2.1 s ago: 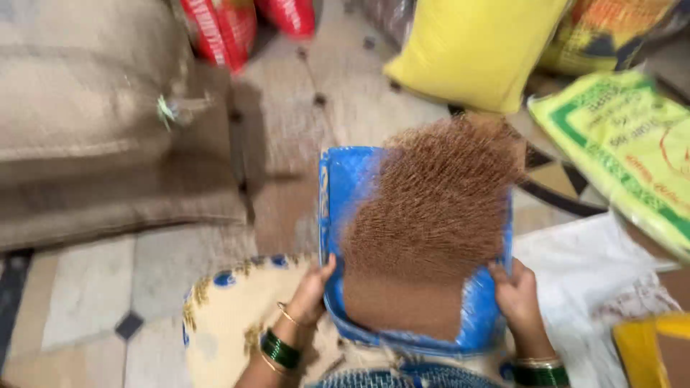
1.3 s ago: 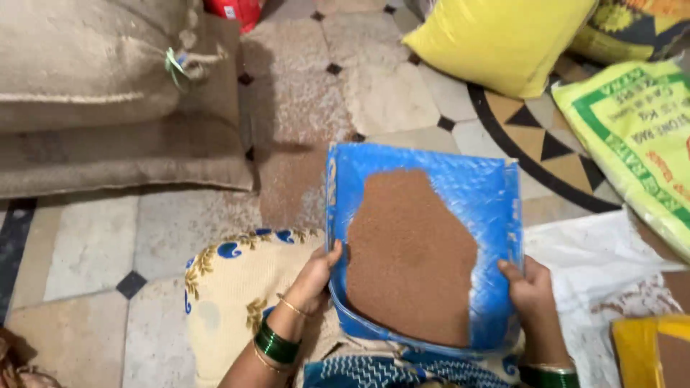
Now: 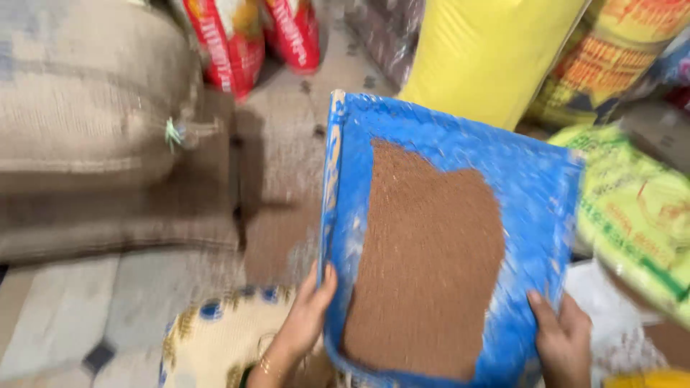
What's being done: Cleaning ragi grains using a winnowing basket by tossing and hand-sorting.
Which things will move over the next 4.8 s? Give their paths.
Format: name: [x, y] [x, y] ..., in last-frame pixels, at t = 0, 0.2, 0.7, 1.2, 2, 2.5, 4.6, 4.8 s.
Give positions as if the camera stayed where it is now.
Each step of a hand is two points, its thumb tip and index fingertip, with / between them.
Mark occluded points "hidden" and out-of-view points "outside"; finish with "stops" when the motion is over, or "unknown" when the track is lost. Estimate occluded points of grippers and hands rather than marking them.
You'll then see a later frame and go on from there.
blue winnowing basket: [444, 246] [417, 278] [430, 270] [436, 273] [412, 284] [412, 282] outside [614, 279]
left hand: [330, 267]/[347, 261] [324, 280]/[339, 278] [325, 285]/[342, 280] [331, 288]/[339, 285] [321, 273]/[349, 277] [320, 273]/[349, 275] [399, 182]/[402, 188] [430, 215]/[446, 224]
right hand: [522, 290]/[516, 284] [502, 299]/[498, 295] [511, 308]/[507, 304] [521, 308]/[515, 307] [491, 301]/[485, 304] [493, 302]/[487, 306] outside outside

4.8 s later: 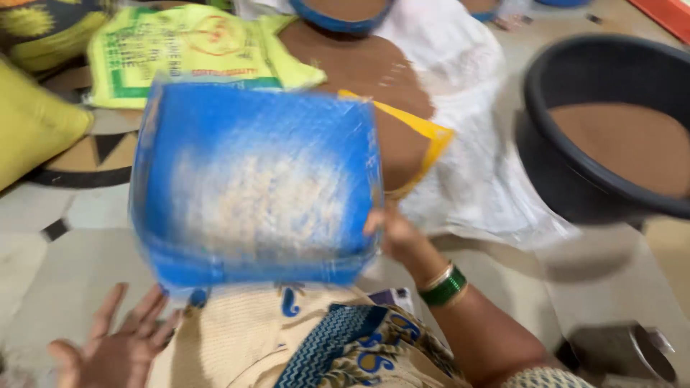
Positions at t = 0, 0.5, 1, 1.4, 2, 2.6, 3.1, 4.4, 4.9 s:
blue winnowing basket: [259, 185] [174, 335] [178, 346] [181, 354] outside outside outside [186, 387] [110, 342]
yellow winnowing basket: [404, 145] [388, 163] [371, 159] [327, 137] [173, 260] [159, 261] [246, 196] [334, 292] [334, 292]
left hand: [86, 329]/[128, 297] outside unknown
right hand: [371, 216]/[363, 216] [386, 184]/[373, 194] [385, 195]/[376, 194] [368, 205]/[359, 204] [297, 295]/[277, 264] [269, 286]/[252, 253] [321, 238]/[315, 236] [247, 309]/[247, 296] [237, 280]/[233, 273]

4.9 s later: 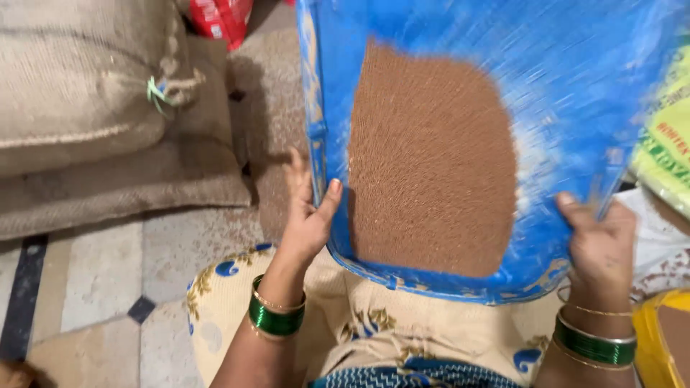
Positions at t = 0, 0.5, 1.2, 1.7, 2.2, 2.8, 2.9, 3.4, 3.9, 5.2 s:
blue winnowing basket: [458, 140] [411, 174] [418, 169] [406, 177] [402, 156] [400, 162] [400, 164] [403, 185] [407, 152] [407, 167]
left hand: [335, 199]/[337, 184] [325, 180]/[335, 183] [323, 179]/[330, 183] [331, 184]/[336, 189] [326, 159]/[342, 162] [326, 173]/[338, 180] [324, 178]/[336, 184] [329, 192]/[341, 196] [328, 165]/[340, 163] [334, 180]/[347, 181]
right hand: [548, 203]/[546, 196] [494, 194]/[491, 191] [496, 199]/[493, 194] [476, 197]/[476, 194] [477, 161]/[477, 157] [471, 171]/[467, 169] [477, 176]/[473, 173] [475, 188]/[474, 183] [481, 162]/[481, 162] [479, 187]/[477, 184]

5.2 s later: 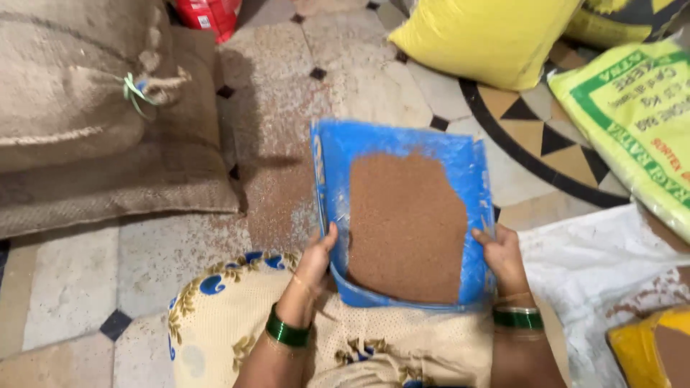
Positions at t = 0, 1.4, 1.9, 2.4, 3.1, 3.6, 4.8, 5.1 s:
blue winnowing basket: [403, 218] [412, 220] [426, 216] [436, 220] [414, 290] [421, 291] [419, 262] [414, 257]
left hand: [331, 231]/[344, 231] [332, 244]/[339, 240] [333, 247]/[338, 239] [327, 255]/[335, 243] [312, 295]/[338, 288] [308, 307]/[338, 296] [349, 238]/[351, 225] [349, 235]/[351, 220]
right hand: [473, 239]/[471, 235] [490, 241]/[489, 238] [497, 247]/[496, 241] [526, 254]/[521, 250] [509, 297]/[501, 292] [528, 301]/[520, 303] [445, 225]/[447, 208] [415, 193]/[403, 187]

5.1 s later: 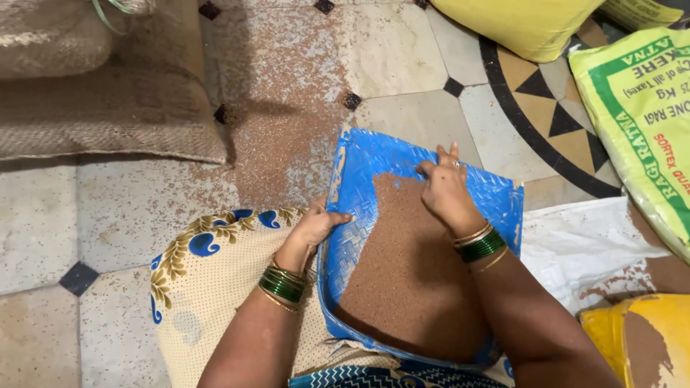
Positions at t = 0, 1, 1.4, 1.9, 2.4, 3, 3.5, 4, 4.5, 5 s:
blue winnowing basket: [418, 250] [421, 257] [422, 259] [422, 255] [432, 248] [444, 239] stops
left hand: [350, 217]/[353, 199] [354, 222]/[357, 195] [357, 224]/[360, 199] [355, 217]/[358, 195] [360, 217]/[362, 197] [365, 216]/[363, 191] [364, 216]/[363, 191] [368, 224]/[370, 196] stops
right hand: [430, 180]/[416, 171] [407, 177]/[406, 146] [419, 184]/[405, 174] [440, 186]/[432, 178] [460, 253]/[451, 242] [484, 318]/[480, 308] [456, 262]/[444, 260] [392, 302]/[391, 294] [393, 287]/[392, 281] [417, 233]/[420, 235]

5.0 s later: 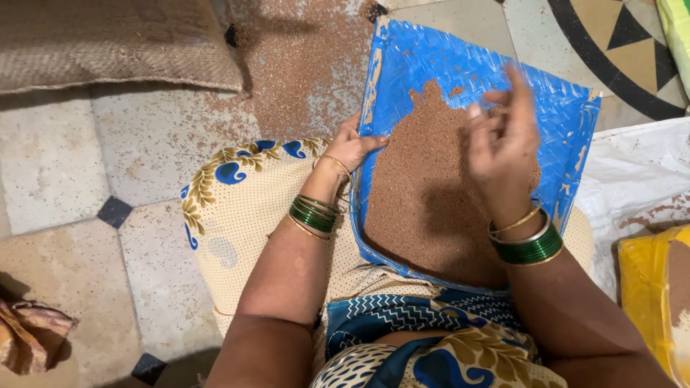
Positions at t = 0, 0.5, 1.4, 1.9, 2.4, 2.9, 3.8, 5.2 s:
blue winnowing basket: [471, 158] [470, 155] [467, 152] [461, 156] [459, 164] [462, 161] [470, 155] [458, 173]
left hand: [386, 141]/[386, 108] [386, 139]/[386, 105] [383, 128]/[383, 104] [380, 124]/[377, 104] [380, 129]/[375, 106] [382, 125]/[379, 108] [382, 124]/[380, 103] [377, 136]/[376, 120]
right hand: [438, 143]/[442, 145] [375, 216]/[374, 207] [434, 232]/[414, 219] [493, 240]/[486, 246] [490, 115]/[466, 88] [467, 133]/[446, 103] [437, 228]/[408, 204] [451, 199]/[424, 180]

